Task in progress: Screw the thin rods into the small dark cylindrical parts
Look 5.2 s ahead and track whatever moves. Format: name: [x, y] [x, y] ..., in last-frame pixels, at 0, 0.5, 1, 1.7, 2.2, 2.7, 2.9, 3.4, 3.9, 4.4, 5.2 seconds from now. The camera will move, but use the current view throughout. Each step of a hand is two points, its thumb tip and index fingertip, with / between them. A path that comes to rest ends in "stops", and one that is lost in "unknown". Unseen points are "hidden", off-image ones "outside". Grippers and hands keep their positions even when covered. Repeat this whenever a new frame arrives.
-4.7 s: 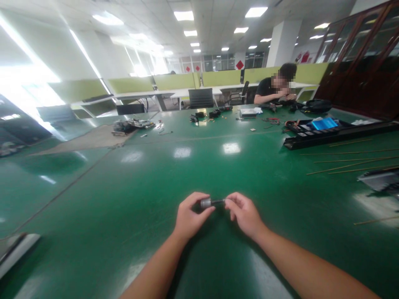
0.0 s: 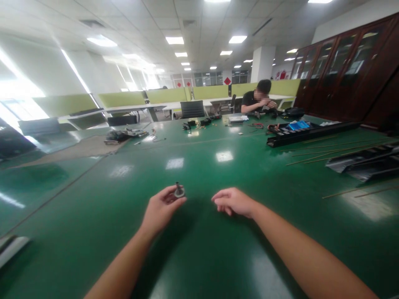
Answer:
dark cylindrical part with thin rod: [180, 191] [207, 201] [210, 206] [210, 204] stops
left hand: [186, 199]/[182, 189] [208, 207]/[209, 196] [212, 212]/[213, 203] [212, 209]/[212, 201] [211, 209]/[212, 201] [211, 209]/[212, 201] [211, 208]/[212, 201] [211, 209]/[212, 201] [210, 209]/[211, 200] stops
right hand: [214, 202]/[213, 201] [219, 212]/[215, 195] [218, 211]/[214, 205] [216, 208]/[215, 205] [217, 209]/[215, 205] [217, 208]/[215, 205] [217, 207]/[215, 205] stops

